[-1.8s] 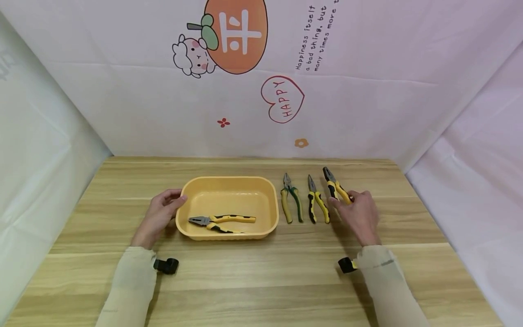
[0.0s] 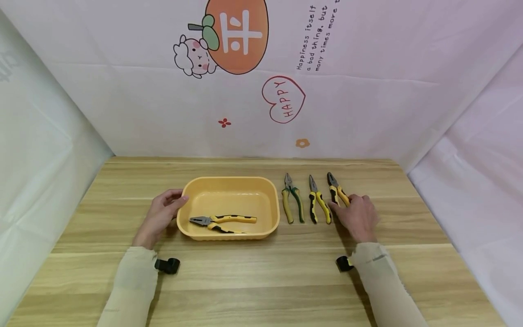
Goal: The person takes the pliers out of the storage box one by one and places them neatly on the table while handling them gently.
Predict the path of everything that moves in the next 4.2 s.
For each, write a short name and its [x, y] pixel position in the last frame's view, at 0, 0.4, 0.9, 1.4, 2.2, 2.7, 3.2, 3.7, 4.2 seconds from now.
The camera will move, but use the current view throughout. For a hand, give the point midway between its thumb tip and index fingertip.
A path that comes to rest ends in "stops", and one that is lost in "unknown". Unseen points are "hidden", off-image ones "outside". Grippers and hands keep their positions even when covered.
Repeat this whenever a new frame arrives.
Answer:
right hand: [345, 202] [346, 200] [339, 195] [304, 195] [257, 204] [240, 210] [234, 214] [230, 219] [228, 220]

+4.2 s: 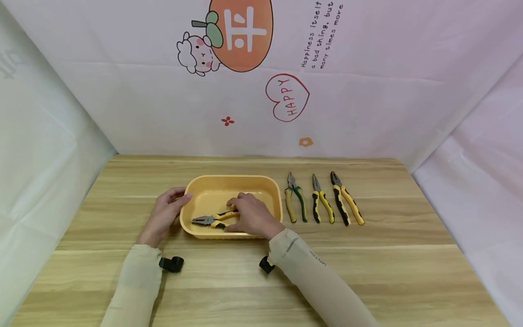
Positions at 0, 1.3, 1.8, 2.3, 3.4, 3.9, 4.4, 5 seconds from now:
yellow and black pliers with silver jaws: [225, 220] [228, 215] [229, 213] [229, 199] [260, 192] [281, 187] [304, 186] [332, 186]
right hand: [231, 219] [232, 217] [233, 215] [234, 201] [267, 197] [288, 192] [310, 190] [338, 190]

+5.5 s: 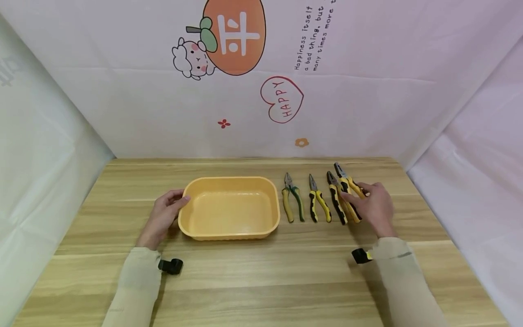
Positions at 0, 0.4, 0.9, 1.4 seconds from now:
yellow and black pliers with silver jaws: [351, 186] [359, 190] [361, 192] [362, 194]
right hand: [355, 189] [364, 193] [366, 195] [367, 196]

